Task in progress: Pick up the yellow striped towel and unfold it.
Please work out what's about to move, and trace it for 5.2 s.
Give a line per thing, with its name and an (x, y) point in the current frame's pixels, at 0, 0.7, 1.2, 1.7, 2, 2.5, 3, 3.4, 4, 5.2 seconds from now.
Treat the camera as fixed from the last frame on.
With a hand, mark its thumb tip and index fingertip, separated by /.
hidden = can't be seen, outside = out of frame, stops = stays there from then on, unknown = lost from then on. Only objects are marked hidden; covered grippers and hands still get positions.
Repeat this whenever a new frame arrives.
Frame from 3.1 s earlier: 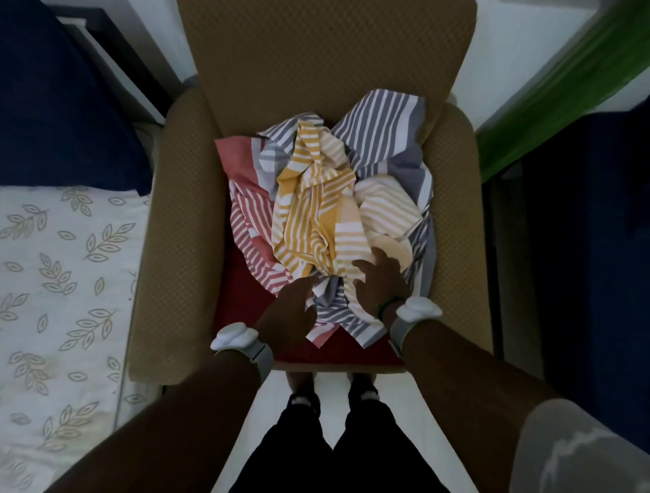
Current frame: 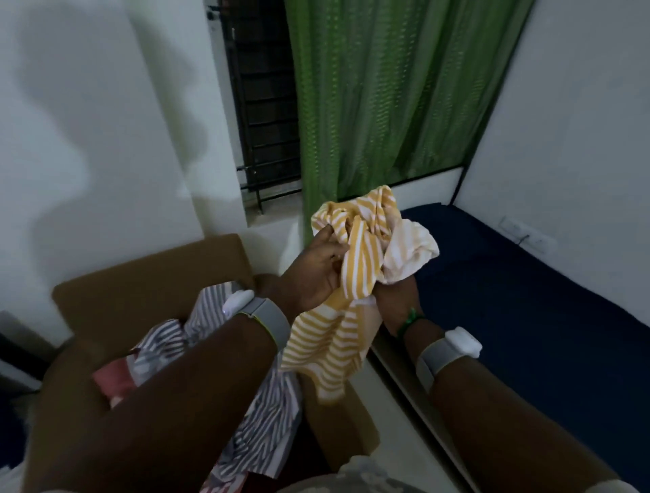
yellow and white striped towel: (357, 272) (620, 257) outside (646, 273) (631, 298) outside outside outside (633, 285) (616, 291)
left hand: (351, 249)/(353, 225) (611, 278)/(603, 244) outside outside outside outside outside (649, 315)/(641, 311) (624, 214)/(622, 214) (648, 263)/outside
right hand: (362, 280)/(373, 259) (627, 283)/(625, 266) outside outside (649, 286)/outside outside outside outside outside outside

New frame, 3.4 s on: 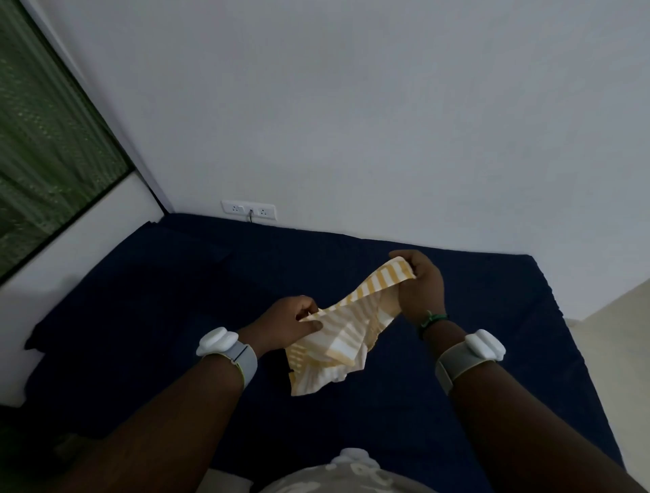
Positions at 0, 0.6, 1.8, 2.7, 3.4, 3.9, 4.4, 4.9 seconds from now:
yellow and white striped towel: (340, 330) (295, 299) (277, 335) (281, 330) (278, 316) (286, 309) (286, 329) (289, 324)
left hand: (320, 324)/(315, 321) (241, 218)/(242, 216) (285, 274)/(292, 247) (305, 267)/(314, 248) (285, 245)/(291, 216) (278, 222)/(285, 219) (306, 258)/(309, 263) (310, 256)/(319, 232)
right hand: (403, 275)/(390, 256) (374, 298)/(367, 305) (313, 281)/(313, 284) (316, 268)/(316, 268) (319, 269)/(315, 269) (335, 289)/(337, 298) (306, 252)/(310, 254) (326, 260)/(329, 274)

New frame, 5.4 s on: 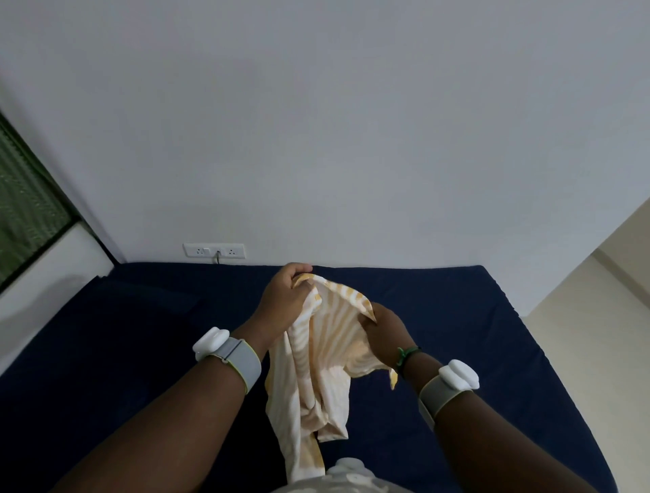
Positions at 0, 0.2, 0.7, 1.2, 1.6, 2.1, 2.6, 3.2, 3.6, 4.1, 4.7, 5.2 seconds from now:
yellow and white striped towel: (317, 361) (323, 378) (322, 366) (325, 363) (321, 377) (316, 394) (313, 381) (310, 365) (308, 330) (303, 318) (300, 320) (297, 321)
left hand: (310, 281)/(314, 270) (343, 309)/(351, 288) (314, 288)/(319, 292) (307, 268)/(310, 282) (319, 302)/(330, 304) (313, 311)/(330, 307) (301, 296)/(316, 302) (301, 265)/(312, 269) (292, 198)/(306, 199) (286, 170)/(304, 176) (268, 174)/(285, 177) (249, 182)/(264, 183)
right hand: (360, 314)/(360, 324) (343, 308)/(345, 315) (382, 309)/(380, 314) (386, 267)/(385, 288) (348, 289)/(345, 293) (321, 308)/(318, 302) (332, 309)/(324, 296) (315, 283)/(322, 282) (316, 244)/(328, 237) (306, 233)/(312, 224) (330, 248)/(321, 251) (343, 264)/(332, 271)

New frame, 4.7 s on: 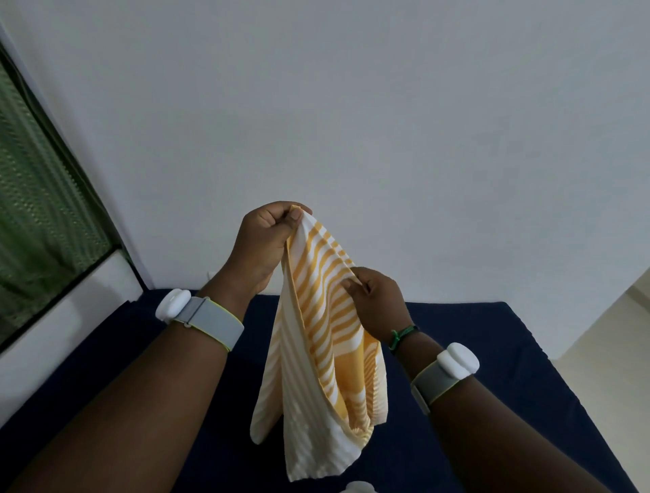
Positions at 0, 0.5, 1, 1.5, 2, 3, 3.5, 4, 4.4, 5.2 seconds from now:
yellow and white striped towel: (319, 348) (316, 349) (313, 349) (315, 350) (322, 391) (318, 369) (322, 359) (325, 365) (338, 369) (354, 356)
left hand: (294, 211)/(308, 214) (276, 218)/(290, 219) (254, 212)/(267, 211) (242, 230)/(254, 227) (337, 334)/(348, 308) (302, 291)/(311, 289) (273, 276)/(280, 274) (274, 290)/(279, 288) (306, 299)/(307, 298) (282, 248)/(278, 250)
right hand: (348, 279)/(339, 282) (360, 295)/(349, 301) (358, 345)/(362, 355) (374, 341)/(377, 355) (340, 345)/(342, 351) (374, 366)/(366, 365) (409, 373)/(404, 378) (412, 367)/(406, 365) (407, 353)/(407, 356) (431, 281)/(428, 286)

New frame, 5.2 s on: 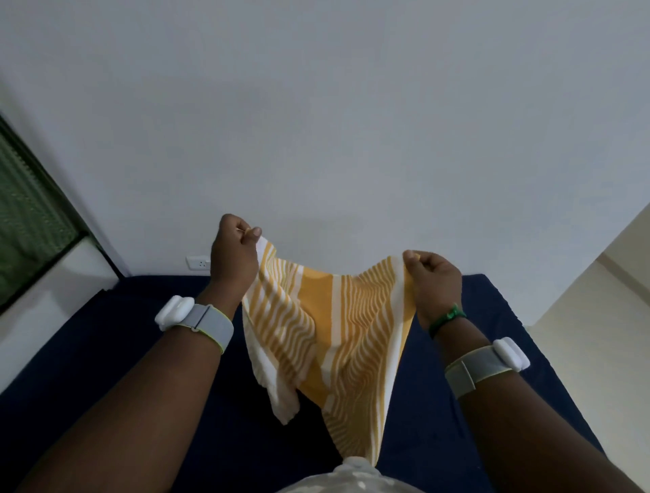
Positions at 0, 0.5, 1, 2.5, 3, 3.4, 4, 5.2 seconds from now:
yellow and white striped towel: (329, 333) (332, 333) (330, 349) (319, 374) (319, 377) (320, 377) (308, 371) (281, 317)
left hand: (251, 227)/(247, 230) (230, 249)/(235, 236) (275, 259)/(272, 257) (314, 279)/(310, 274) (315, 279)/(311, 273) (318, 280)/(314, 275) (299, 269)/(297, 262) (263, 178)/(273, 168)
right hand: (406, 255)/(403, 261) (463, 249)/(455, 253) (396, 267)/(396, 270) (320, 277)/(326, 267) (324, 277)/(336, 267) (325, 277)/(335, 263) (304, 303)/(294, 269) (323, 310)/(322, 307)

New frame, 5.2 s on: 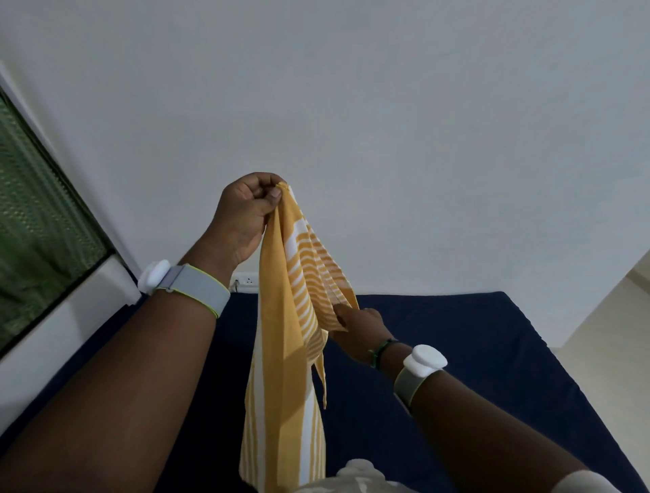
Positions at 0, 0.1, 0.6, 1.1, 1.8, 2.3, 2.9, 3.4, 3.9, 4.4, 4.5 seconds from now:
yellow and white striped towel: (292, 330) (292, 326) (297, 306) (294, 316) (300, 309) (315, 301) (322, 303) (330, 308) (332, 300) (326, 308) (326, 311)
left hand: (277, 197)/(286, 188) (274, 200)/(282, 192) (239, 210)/(245, 200) (238, 209)/(241, 200) (228, 217)/(231, 208) (228, 211)/(234, 201) (222, 208)/(236, 199) (224, 216)/(238, 209) (219, 200)/(231, 187) (222, 205)/(235, 198) (219, 205)/(233, 197)
right hand: (334, 325)/(334, 322) (342, 324)/(338, 323) (358, 325)/(357, 305) (366, 320)/(366, 304) (384, 295)/(389, 295) (400, 288)/(410, 285) (416, 260)/(424, 255) (425, 228)/(437, 244) (430, 200)/(425, 178) (427, 211)/(415, 209) (422, 219)/(409, 223)

